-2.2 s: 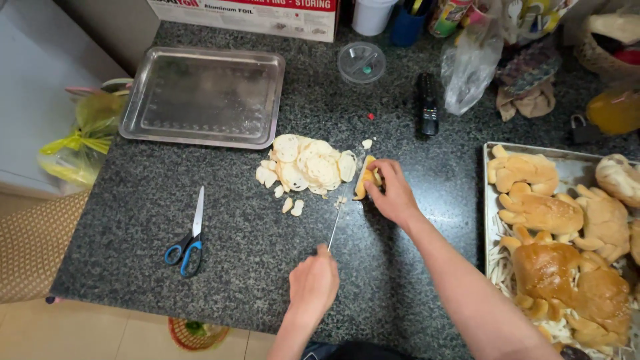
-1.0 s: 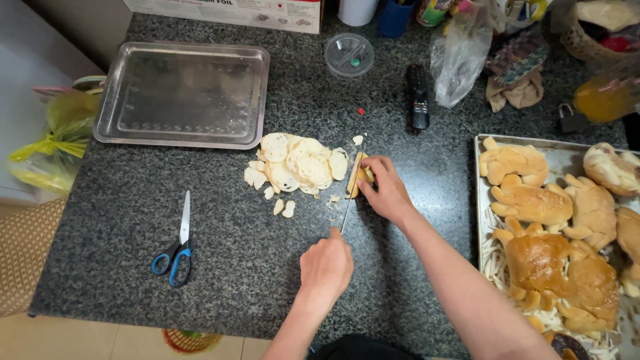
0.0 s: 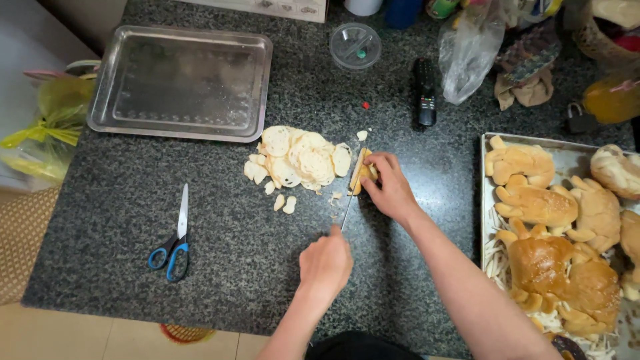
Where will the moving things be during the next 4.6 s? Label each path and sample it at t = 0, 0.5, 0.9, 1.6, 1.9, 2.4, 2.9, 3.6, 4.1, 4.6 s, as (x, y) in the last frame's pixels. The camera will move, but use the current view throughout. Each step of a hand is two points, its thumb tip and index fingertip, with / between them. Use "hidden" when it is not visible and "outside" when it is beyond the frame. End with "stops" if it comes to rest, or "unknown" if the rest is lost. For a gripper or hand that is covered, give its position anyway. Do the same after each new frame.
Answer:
long kitchen knife: (352, 195) (353, 192) (351, 197) (356, 178) (354, 184) (356, 178) (354, 180) (346, 208) (345, 211) (327, 223)
left hand: (342, 249)/(332, 236) (340, 248)/(332, 233) (340, 249)/(334, 235) (344, 231)/(340, 223) (342, 232)/(338, 227) (345, 227)/(339, 217) (341, 229)/(337, 227) (333, 260)/(327, 256) (331, 265)/(326, 264) (315, 277)/(308, 273)

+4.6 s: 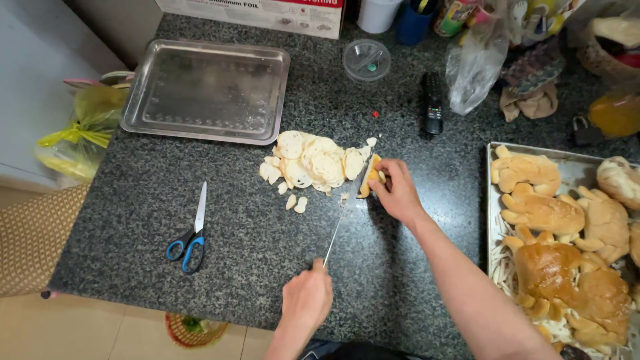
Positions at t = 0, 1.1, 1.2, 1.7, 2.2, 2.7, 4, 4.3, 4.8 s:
long kitchen knife: (337, 226) (364, 192) (365, 189) (368, 184) (366, 189) (363, 194) (359, 198) (364, 185) (357, 209)
left hand: (324, 277)/(317, 273) (355, 239)/(345, 237) (355, 236)/(346, 227) (356, 231)/(349, 222) (352, 237)/(348, 230) (349, 243)/(345, 235) (348, 244)/(342, 241) (351, 232)/(347, 228) (344, 262)/(338, 255)

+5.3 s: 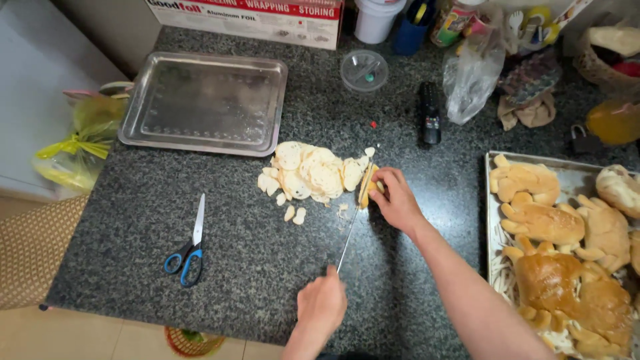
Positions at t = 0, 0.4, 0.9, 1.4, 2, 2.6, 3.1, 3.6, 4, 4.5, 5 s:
long kitchen knife: (350, 232) (348, 238) (343, 249) (356, 209) (351, 208) (334, 210) (353, 202) (370, 204) (368, 207) (372, 198) (371, 196)
left hand: (340, 285)/(330, 283) (334, 291)/(327, 285) (329, 305)/(322, 305) (344, 263)/(336, 264) (340, 255)/(332, 257) (322, 251)/(316, 253) (344, 245)/(334, 231) (358, 250)/(350, 251) (358, 252)/(347, 251) (362, 246)/(354, 245) (361, 248)/(352, 238)

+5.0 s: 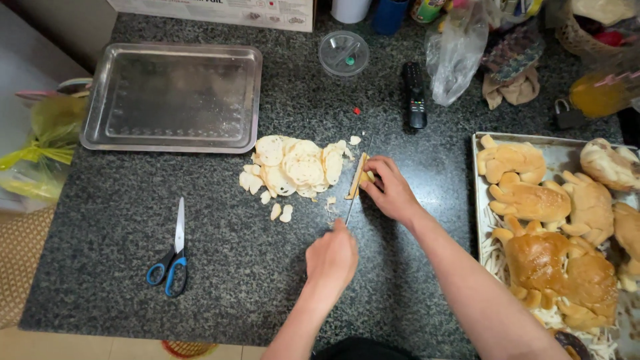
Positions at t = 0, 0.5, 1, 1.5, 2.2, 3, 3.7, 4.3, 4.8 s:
long kitchen knife: (356, 187) (354, 194) (353, 202) (352, 204) (358, 179) (354, 186) (344, 219) (350, 204) (352, 199)
left hand: (348, 241)/(338, 232) (345, 241)/(337, 240) (343, 253)/(335, 252) (342, 256)/(331, 251) (350, 227)/(342, 227) (344, 236)/(337, 236) (336, 271)/(326, 270) (341, 256)/(333, 255) (342, 248)/(335, 245)

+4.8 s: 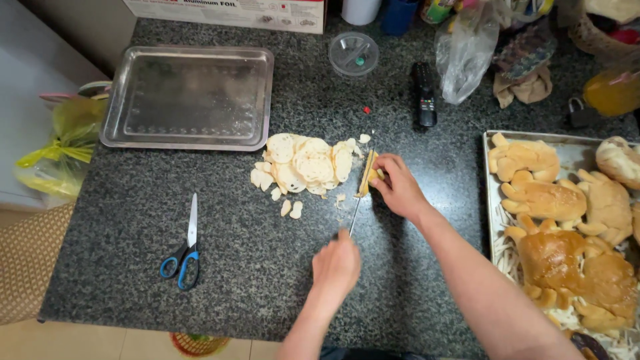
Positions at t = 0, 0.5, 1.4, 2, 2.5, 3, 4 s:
long kitchen knife: (361, 197) (360, 198) (339, 232) (365, 200) (364, 203) (363, 205) (361, 207)
left hand: (351, 246)/(344, 243) (351, 250)/(343, 247) (330, 284)/(321, 282) (355, 249)/(347, 251) (355, 252)/(345, 251) (356, 257)/(346, 255) (354, 260)/(344, 257)

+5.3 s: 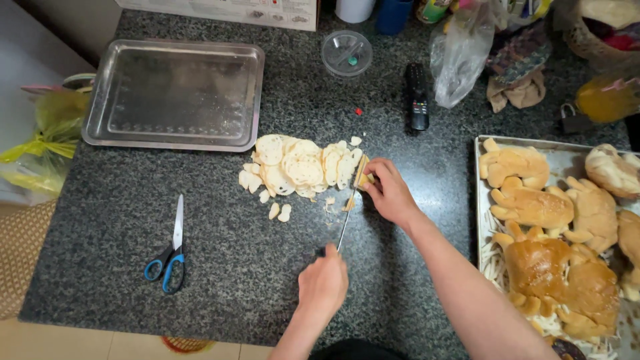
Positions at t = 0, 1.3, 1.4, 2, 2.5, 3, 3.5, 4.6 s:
long kitchen knife: (348, 213) (342, 220) (344, 217) (343, 212) (331, 205) (341, 209) (343, 207) (322, 276)
small bread crust scrap: (349, 204) (338, 227) (339, 226) (338, 222) (329, 207) (336, 217) (336, 220) (332, 221)
left hand: (338, 265)/(331, 258) (331, 275)/(322, 274) (333, 273)/(325, 274) (333, 268)/(323, 267) (322, 253)/(313, 247) (327, 259)/(318, 263) (332, 258)/(326, 263) (310, 340)/(300, 338)
right hand: (364, 184)/(366, 174) (367, 184)/(365, 171) (367, 184)/(365, 171) (366, 182)/(365, 169) (365, 182)/(368, 167) (350, 222)/(351, 209) (341, 224)/(343, 218) (339, 227)/(341, 221)

